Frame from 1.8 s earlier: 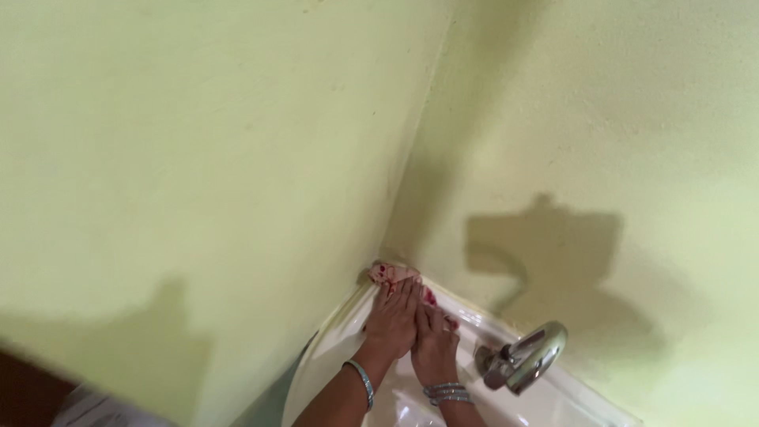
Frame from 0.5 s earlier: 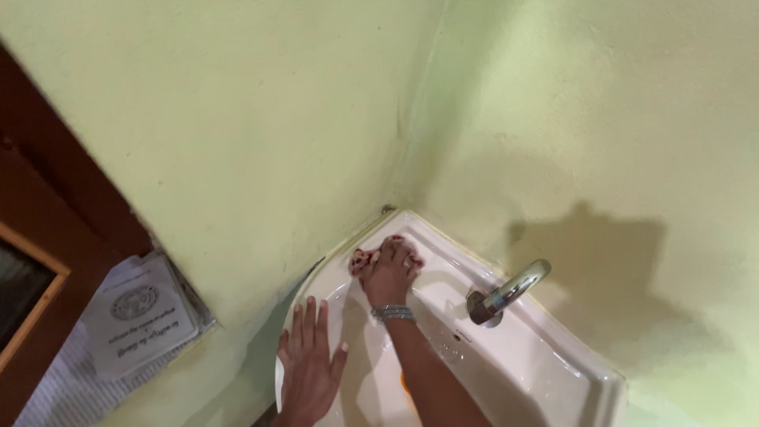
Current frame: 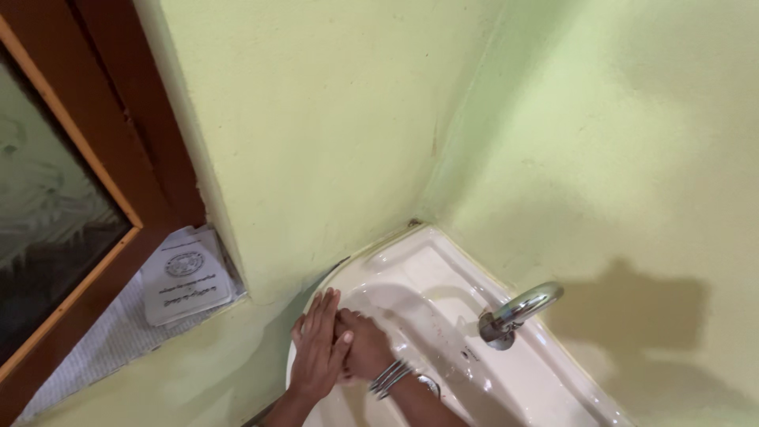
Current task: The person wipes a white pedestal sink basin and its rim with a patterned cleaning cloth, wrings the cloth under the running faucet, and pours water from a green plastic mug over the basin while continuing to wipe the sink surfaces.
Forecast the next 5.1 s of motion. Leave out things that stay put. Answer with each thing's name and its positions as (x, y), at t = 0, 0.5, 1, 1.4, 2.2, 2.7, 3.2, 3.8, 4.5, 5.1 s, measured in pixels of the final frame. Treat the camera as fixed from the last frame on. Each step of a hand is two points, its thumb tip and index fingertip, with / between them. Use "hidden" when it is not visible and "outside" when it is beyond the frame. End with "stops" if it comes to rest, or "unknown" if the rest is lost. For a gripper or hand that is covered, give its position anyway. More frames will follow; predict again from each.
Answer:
pink and red patterned cloth: (408, 255) (413, 239) (459, 259) (463, 279) (463, 280) (495, 342) (454, 241) (476, 289) (523, 344) (515, 344)
left hand: (349, 331)/(333, 293) (370, 345)/(347, 301) (367, 342)/(347, 302) (363, 335)/(348, 301) (362, 338)/(347, 303) (365, 337)/(350, 304) (366, 341)/(348, 306) (367, 338)/(350, 305) (363, 340)/(350, 308) (362, 345)/(350, 312)
right hand: (335, 348)/(330, 325) (409, 246)/(406, 228) (449, 278)/(458, 259) (447, 287)/(461, 278) (445, 300)/(454, 298) (448, 330)/(455, 335) (434, 258)/(441, 237) (458, 316)/(463, 307) (524, 371)/(519, 345) (524, 327)/(513, 309)

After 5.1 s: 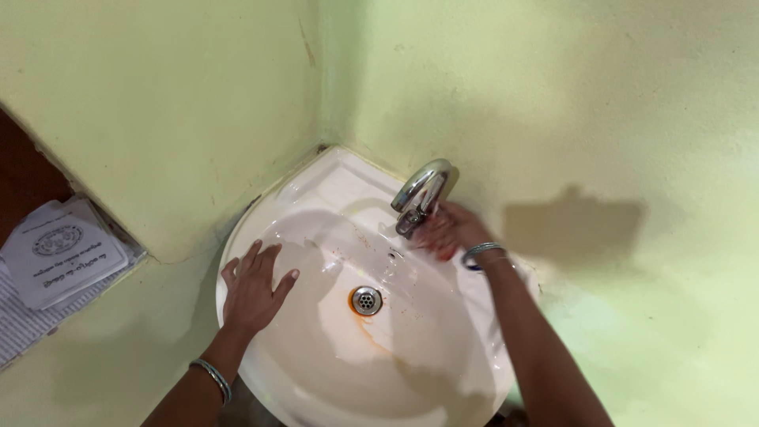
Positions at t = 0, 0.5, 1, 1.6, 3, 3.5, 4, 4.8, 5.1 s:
pink and red patterned cloth: (436, 235) (431, 269) (545, 207) (483, 284) (435, 248) (441, 264) (426, 269) (423, 260) (438, 262)
left hand: (294, 273)/(276, 248) (292, 272)/(274, 246) (342, 281)/(347, 263) (477, 264)/(471, 253) (383, 231)/(394, 221) (393, 250)/(400, 247) (399, 243)/(402, 228) (394, 238)/(390, 235) (392, 265)/(397, 241)
right hand: (440, 218)/(430, 205) (436, 240)/(438, 245) (602, 180)/(594, 166) (487, 241)/(484, 242) (429, 258)/(434, 224) (426, 258)/(431, 228) (425, 276)/(432, 246) (451, 269)/(439, 246) (421, 288)/(426, 259)

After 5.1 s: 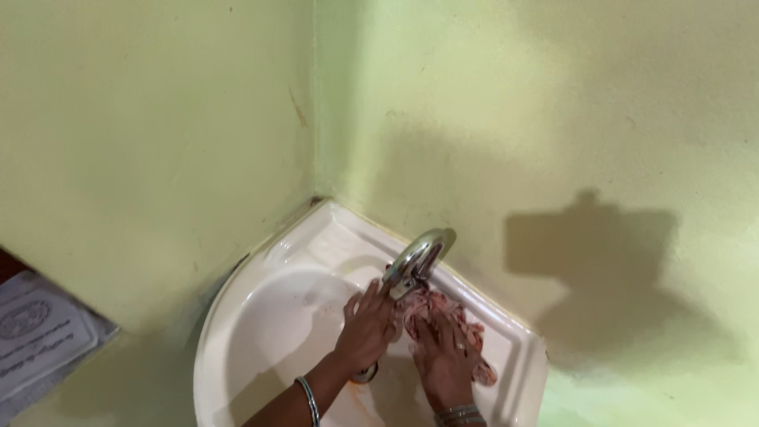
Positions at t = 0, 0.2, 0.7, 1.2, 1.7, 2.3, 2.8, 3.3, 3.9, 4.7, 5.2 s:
pink and red patterned cloth: (436, 320) (435, 310) (430, 306) (483, 336) outside outside (511, 309) (417, 254) (411, 268) (441, 343) (431, 313)
left hand: (387, 323)/(393, 296) (403, 315)/(410, 288) (405, 310)/(412, 286) (479, 369)/(471, 324) outside (424, 392)/(421, 376) (420, 359)/(424, 331) (393, 269)/(392, 253) (391, 270)/(390, 252) (382, 285)/(389, 245) (383, 307)/(386, 248)
right hand: (418, 349)/(423, 318) (423, 322)/(427, 301) (428, 313)/(428, 298) (489, 349)/(491, 325) outside/(463, 416) outside/(512, 408) (573, 263)/(573, 254) (426, 221)/(418, 211) (426, 238)/(430, 225) (439, 335)/(433, 316) (415, 275)/(412, 262)

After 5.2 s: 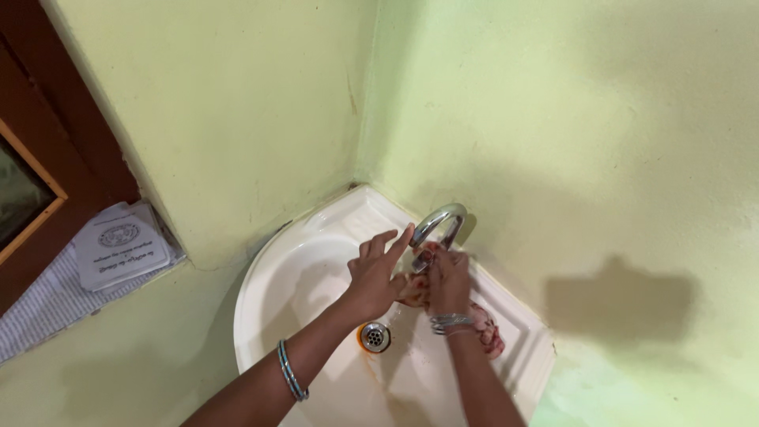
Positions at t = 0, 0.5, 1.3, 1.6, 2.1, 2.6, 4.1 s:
pink and red patterned cloth: (445, 299) (441, 316) (491, 254) (463, 224) (447, 253) (460, 208) (413, 318)
left hand: (402, 280)/(411, 226) (399, 286)/(412, 228) (403, 312)/(396, 274) (438, 272)/(438, 264) (394, 226)/(403, 213) (452, 210)/(460, 226) (382, 300)/(376, 294)
right hand: (434, 262)/(433, 249) (436, 295)/(427, 283) (512, 242)/(499, 223) (501, 210)/(509, 177) (488, 273)/(498, 245) (462, 236)/(471, 205) (457, 320)/(453, 301)

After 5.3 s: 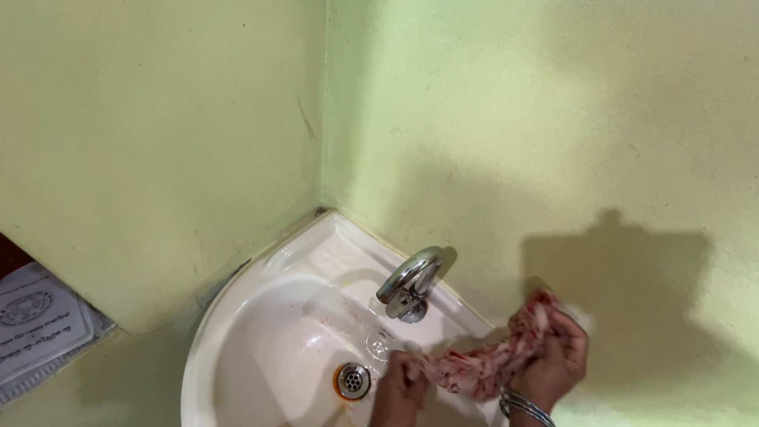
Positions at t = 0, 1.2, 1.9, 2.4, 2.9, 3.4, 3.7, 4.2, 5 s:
pink and red patterned cloth: (480, 362) (411, 324) (469, 369) (427, 275) (431, 300) (456, 407) (476, 344) (439, 308) outside
left hand: (425, 373)/(419, 360) (404, 334)/(407, 300) (456, 410)/(456, 354) (377, 388)/(377, 351) (354, 425)/(356, 393) outside outside outside outside
right hand: (541, 339)/(552, 315) (411, 339)/(426, 302) (476, 336)/(466, 322) (418, 250)/(424, 233) (414, 297)/(419, 278) (472, 405)/(451, 376) (500, 336)/(500, 303) (424, 333)/(425, 305) outside

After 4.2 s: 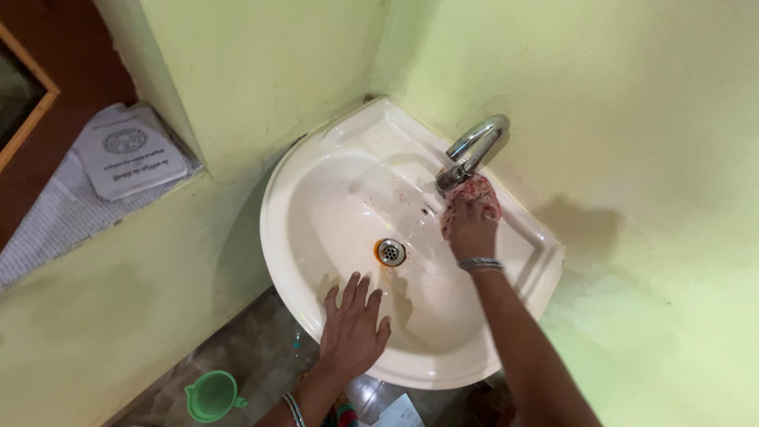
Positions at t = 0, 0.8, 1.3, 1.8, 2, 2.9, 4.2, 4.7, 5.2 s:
pink and red patterned cloth: (471, 202) (473, 309) (478, 340) (545, 262) (546, 261) (359, 335) (266, 231) (297, 181) (370, 171)
left hand: (387, 320)/(377, 293) (384, 314)/(377, 291) (404, 332)/(398, 300) (438, 343)/(427, 312) (433, 343)/(423, 311) (336, 362)/(307, 333) (273, 305)/(239, 269) (251, 221)/(243, 202) (311, 210)/(283, 182)
right hand: (454, 223)/(458, 199) (465, 324)/(480, 307) (473, 357)/(492, 343) (552, 269)/(565, 260) (551, 271)/(560, 261) (363, 373)/(352, 351) (261, 258)/(246, 251) (331, 175)/(316, 161) (381, 100)/(379, 95)

